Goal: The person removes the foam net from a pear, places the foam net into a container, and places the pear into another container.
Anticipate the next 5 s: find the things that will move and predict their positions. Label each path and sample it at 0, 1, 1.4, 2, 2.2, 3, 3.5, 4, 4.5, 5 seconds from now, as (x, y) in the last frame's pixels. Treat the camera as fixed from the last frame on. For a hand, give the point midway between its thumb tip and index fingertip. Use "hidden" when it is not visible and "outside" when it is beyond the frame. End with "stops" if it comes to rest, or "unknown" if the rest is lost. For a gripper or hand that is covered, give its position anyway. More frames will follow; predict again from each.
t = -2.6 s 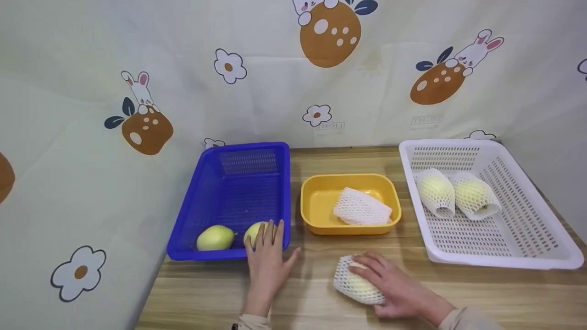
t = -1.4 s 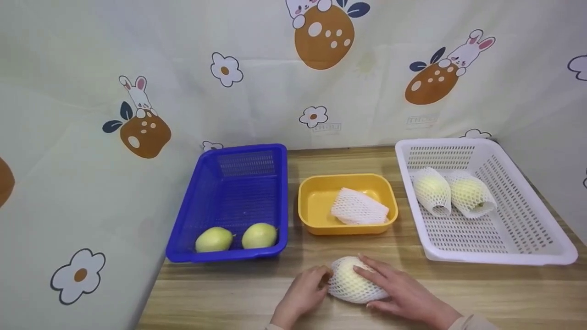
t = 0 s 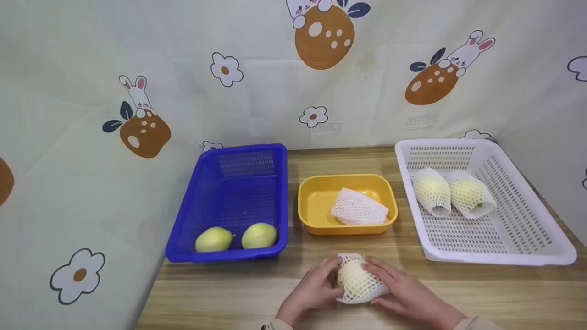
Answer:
yellow-green pear: (358, 279) (357, 279) (357, 280) (357, 281) (356, 280) (324, 263) (274, 227) (240, 220) (233, 221) (235, 219)
white foam net: (360, 279) (362, 280) (363, 282) (365, 283) (366, 283) (365, 255) (360, 210) (361, 191) (356, 197) (356, 201)
left hand: (342, 279) (348, 279) (349, 281) (351, 282) (349, 280) (323, 263) (270, 227) (237, 219) (229, 222) (232, 218)
right hand: (365, 287) (366, 286) (363, 287) (365, 286) (367, 285) (377, 254) (374, 227) (358, 217) (344, 223) (343, 228)

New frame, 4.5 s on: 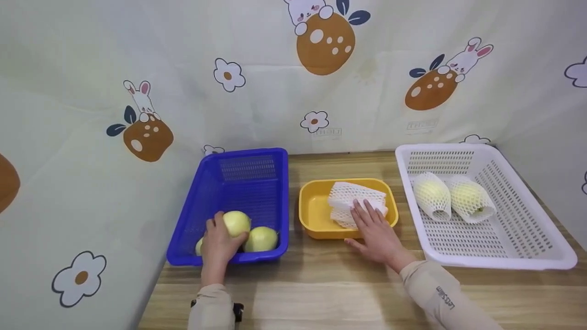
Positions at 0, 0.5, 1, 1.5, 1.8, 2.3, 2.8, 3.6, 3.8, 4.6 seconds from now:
left hand: (231, 225) (233, 221) (236, 221) (236, 221) (237, 217) (264, 224) (278, 236) stops
right hand: (345, 227) (344, 232) (345, 232) (345, 229) (350, 222) (374, 209) (415, 169) (416, 185) (416, 188) (416, 196)

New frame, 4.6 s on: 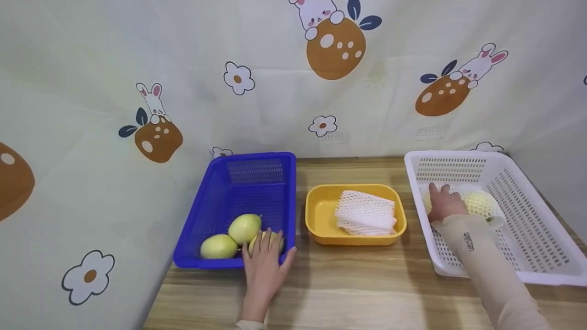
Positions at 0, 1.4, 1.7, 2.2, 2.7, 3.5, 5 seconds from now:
yellow-green pear: (439, 202) (413, 210) (369, 273) (359, 295) stops
white foam net: (437, 203) (410, 208) (366, 271) (356, 294) (358, 293) (363, 293) (369, 294)
left hand: (284, 242) (284, 243) (284, 243) (286, 244) (325, 272) (346, 293) (353, 293)
right hand: (425, 204) (407, 218) (370, 279) (356, 302) (364, 298) (367, 297) (369, 303)

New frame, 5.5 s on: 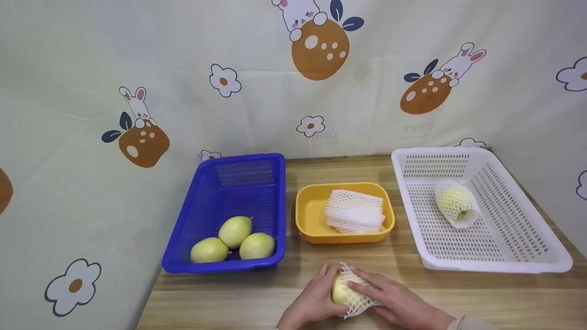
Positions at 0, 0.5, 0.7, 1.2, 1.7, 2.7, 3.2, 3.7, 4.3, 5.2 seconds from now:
yellow-green pear: (349, 291) (344, 290) (342, 289) (332, 284) (310, 264) (261, 225) stops
white foam net: (358, 291) (357, 292) (357, 292) (354, 285) (349, 260) (352, 196) (350, 189) (350, 191) (356, 207) (356, 206)
left hand: (346, 291) (342, 290) (340, 290) (332, 286) (308, 264) (265, 225) stops
right hand: (354, 300) (357, 294) (359, 292) (364, 289) (361, 265) (358, 200) (350, 193) (348, 198) (341, 215) (343, 221)

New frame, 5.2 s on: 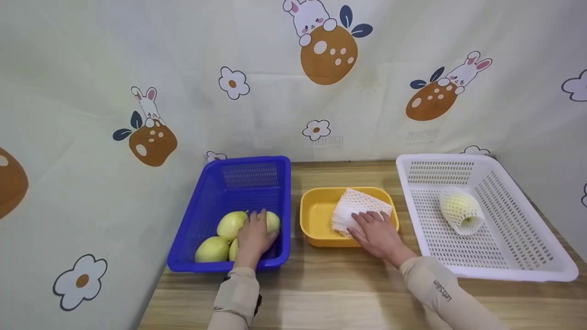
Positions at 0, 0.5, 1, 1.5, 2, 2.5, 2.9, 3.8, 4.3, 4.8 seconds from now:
yellow-green pear: (460, 209) (460, 209) (460, 209) (460, 209) (457, 207) (455, 206) (448, 207) (394, 190) (369, 272) (365, 285)
white foam net: (462, 212) (462, 212) (462, 212) (462, 212) (456, 211) (454, 208) (448, 207) (393, 188) (364, 269) (362, 284)
left hand: (267, 223) (273, 227) (279, 239) (286, 245) stops
right hand: (347, 224) (377, 212) (442, 185) (452, 197) (445, 205) (449, 213) (441, 210) (393, 200) (366, 279) (362, 291)

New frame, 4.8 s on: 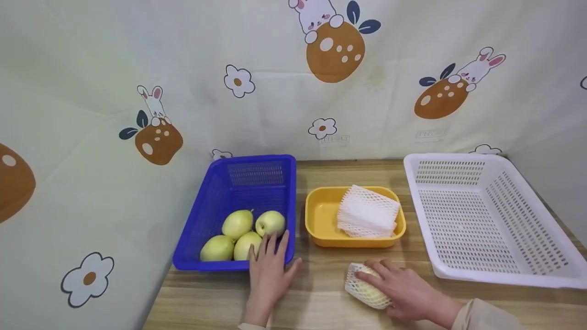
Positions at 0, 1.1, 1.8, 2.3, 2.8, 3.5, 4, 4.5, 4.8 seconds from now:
yellow-green pear: (371, 287) (369, 292) (371, 292) (372, 293) (367, 294) (335, 274) (283, 235) (270, 239) (270, 237)
white foam net: (367, 286) (368, 291) (372, 291) (375, 294) (375, 295) (370, 275) (363, 219) (338, 204) (332, 204)
left hand: (291, 247) (342, 292) (353, 293) (356, 292) (358, 298) (334, 277) (281, 236) (267, 239) (268, 238)
right hand: (368, 293) (371, 301) (374, 299) (376, 302) (377, 300) (383, 279) (372, 236) (336, 227) (325, 225)

